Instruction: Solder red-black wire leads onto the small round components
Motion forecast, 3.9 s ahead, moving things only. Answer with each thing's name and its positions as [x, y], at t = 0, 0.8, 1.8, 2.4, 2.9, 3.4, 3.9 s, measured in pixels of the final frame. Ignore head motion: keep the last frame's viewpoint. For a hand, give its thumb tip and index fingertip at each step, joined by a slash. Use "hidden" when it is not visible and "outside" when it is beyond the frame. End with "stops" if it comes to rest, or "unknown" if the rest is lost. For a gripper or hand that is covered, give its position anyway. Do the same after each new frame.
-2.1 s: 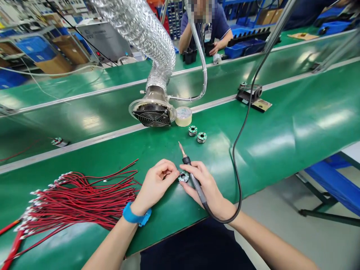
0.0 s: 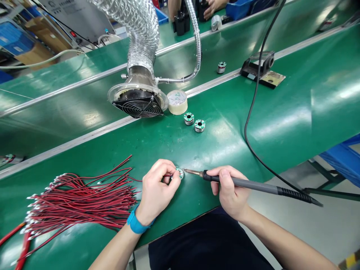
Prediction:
soldering iron: [239, 182] [203, 130] [202, 163] [195, 173] [193, 176] [187, 179] [237, 196]
small round green-topped component: [179, 173] [174, 188] [19, 139] stops
small round green-topped component: [200, 125] [196, 123] [195, 155] [187, 162] [182, 169] [176, 172] [178, 173]
red-black wire lead: [135, 179] [121, 200] outside stops
red-black wire lead: hidden hidden hidden hidden [118, 182] [121, 180] [129, 184]
left hand: [177, 171]/[176, 179] [181, 175]/[178, 171] [119, 137]/[118, 137] [121, 158]/[123, 161] [164, 170]/[169, 171] [171, 170]/[169, 175] [178, 172]/[174, 178]
right hand: [220, 169]/[206, 175] [199, 128]/[193, 114] [190, 160]/[187, 145] [183, 171]/[179, 155] [183, 178]/[174, 161] [177, 180]/[169, 163] [212, 182]/[203, 181]

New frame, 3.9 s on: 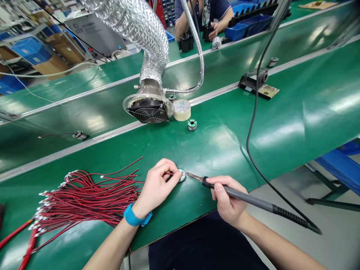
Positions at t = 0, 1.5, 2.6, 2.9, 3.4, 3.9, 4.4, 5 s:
soldering iron: [236, 194] [234, 189] [234, 180] [235, 187] [238, 186] [232, 153] [220, 102] [216, 83]
small round green-topped component: [181, 175] [183, 175] [184, 175] [184, 174] [185, 174] [182, 176] [144, 165] [100, 152]
small round green-topped component: [173, 97] [173, 97] [173, 97] [173, 97] [173, 97] [173, 97] [173, 97] [149, 123]
small round green-topped component: [273, 62] [273, 62] [273, 62] [273, 62] [273, 62] [273, 62] [273, 62] [228, 85]
red-black wire lead: [138, 181] [142, 180] [142, 180] [143, 179] [143, 180] [141, 180] [106, 168] [67, 155]
left hand: [182, 172]/[178, 178] [180, 174]/[179, 179] [180, 172]/[177, 178] [179, 173]/[178, 178] [180, 173]/[177, 178] [182, 176]/[182, 169] [104, 123]/[97, 124] unknown
right hand: [214, 182]/[206, 180] [212, 179]/[204, 179] [215, 169]/[208, 167] [211, 176]/[203, 178] [215, 174]/[208, 174] [215, 139]/[210, 131] [214, 97]/[214, 87] [214, 83]/[212, 74]

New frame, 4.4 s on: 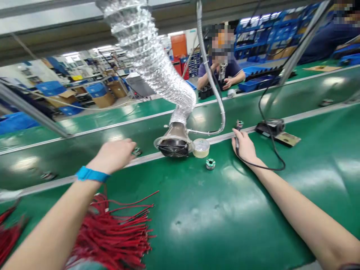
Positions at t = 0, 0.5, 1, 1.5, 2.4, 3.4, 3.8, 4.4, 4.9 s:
soldering iron: [237, 144] [233, 126] [238, 153] [238, 197] [212, 236] outside outside outside outside
small round green-topped component: [167, 206] [133, 186] [105, 170] stops
small round green-topped component: [137, 151] [145, 163] [153, 174] [230, 185] stops
small round green-topped component: [240, 124] [236, 135] [231, 147] [227, 194] [200, 234] [204, 229] stops
red-black wire lead: [132, 201] [106, 183] [84, 168] stops
red-black wire lead: hidden hidden hidden hidden [152, 231] [166, 220] [166, 220] stops
right hand: [231, 139]/[231, 131] [231, 126]/[229, 118] [230, 148]/[230, 139] [223, 194]/[223, 177] [199, 238]/[194, 214] [239, 254]/[230, 254] [238, 250]/[228, 245] [240, 251]/[231, 247] [242, 249]/[234, 245]

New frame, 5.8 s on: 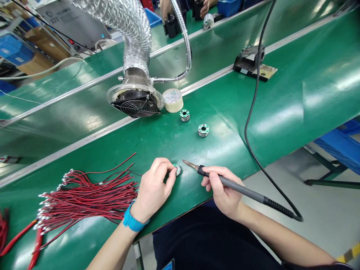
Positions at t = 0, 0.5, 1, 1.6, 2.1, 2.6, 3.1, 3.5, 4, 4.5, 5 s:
soldering iron: [232, 184] [208, 135] [205, 143] [179, 163] [181, 167] [215, 174] [224, 180] [228, 180] [224, 179] [226, 179] [222, 161]
small round green-topped component: [203, 130] [201, 130] [194, 140] [174, 159] [172, 164] stops
small round green-topped component: [177, 170] [118, 138] [92, 137] [54, 135] stops
red-black wire lead: [135, 173] [88, 162] [61, 155] [33, 157] stops
red-black wire lead: hidden hidden [116, 167] [105, 179] [121, 178] [129, 179] [130, 178] stops
left hand: [173, 170]/[173, 172] [136, 141]/[130, 134] [111, 128]/[109, 122] [150, 161]/[151, 164] [166, 166]/[167, 170] [171, 167]/[171, 171] stops
right hand: [209, 173]/[202, 170] [199, 133]/[199, 115] [193, 142]/[191, 126] [173, 162]/[163, 149] [172, 170]/[164, 153] [194, 165]/[188, 160] [200, 170]/[193, 172] [206, 169]/[197, 171] [202, 168]/[194, 170] [204, 168]/[197, 169] [202, 147]/[194, 141]

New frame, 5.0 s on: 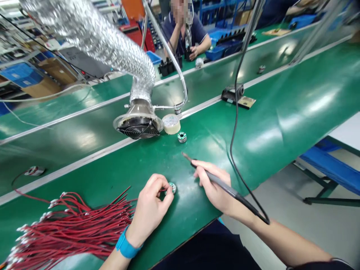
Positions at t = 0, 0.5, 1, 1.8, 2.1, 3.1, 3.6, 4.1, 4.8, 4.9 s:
soldering iron: [218, 181] [189, 117] [174, 107] [208, 139] [186, 190] [178, 193] [197, 196] [218, 205] [216, 206] [215, 206]
small round green-topped component: [172, 188] [143, 169] [114, 132] [58, 164] stops
small round green-topped component: [178, 109] hidden hidden [192, 138] [160, 198] [161, 194] [161, 195] [163, 192] stops
red-black wire lead: [132, 200] [92, 182] [68, 171] [28, 183] stops
red-black wire lead: hidden hidden hidden hidden [100, 212] [119, 202] [122, 202] [126, 201] stops
left hand: [169, 186]/[168, 193] [151, 172]/[147, 169] [117, 135]/[115, 132] [120, 176]/[121, 180] [153, 183]/[152, 186] [163, 190]/[163, 194] [163, 192]/[162, 199] [165, 189]/[164, 196] stops
right hand: [200, 168]/[193, 163] [181, 113]/[180, 106] [165, 113]/[165, 103] [192, 137]/[198, 124] [178, 191]/[170, 179] [167, 197]/[161, 181] [183, 189]/[176, 182] [197, 196]/[189, 199] [196, 196]/[188, 198] [196, 195]/[187, 197]

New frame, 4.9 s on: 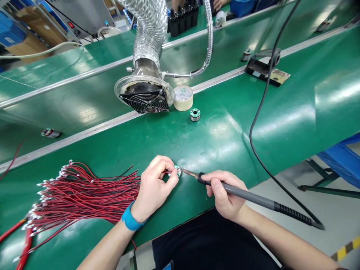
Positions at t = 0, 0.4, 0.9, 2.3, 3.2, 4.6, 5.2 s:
soldering iron: [236, 191] [234, 191] [235, 189] [237, 188] [239, 188] [193, 79] hidden
small round green-topped component: [177, 171] [177, 171] [177, 171] [178, 171] [179, 171] hidden [106, 103]
small round green-topped component: [246, 55] [246, 55] [246, 55] [246, 55] [246, 55] [187, 73] hidden
red-black wire lead: [135, 177] [136, 177] [136, 177] [135, 178] [136, 179] hidden [93, 110]
left hand: [174, 169]/[174, 176] [174, 171]/[175, 177] [174, 171]/[174, 178] [174, 170]/[174, 177] [175, 172]/[174, 179] [103, 113]/[95, 109] [107, 133]/[116, 128]
right hand: [213, 178]/[203, 179] [209, 176]/[199, 179] [211, 177]/[202, 179] [211, 175]/[202, 177] [213, 176]/[204, 177] [181, 83]/[184, 66] unknown

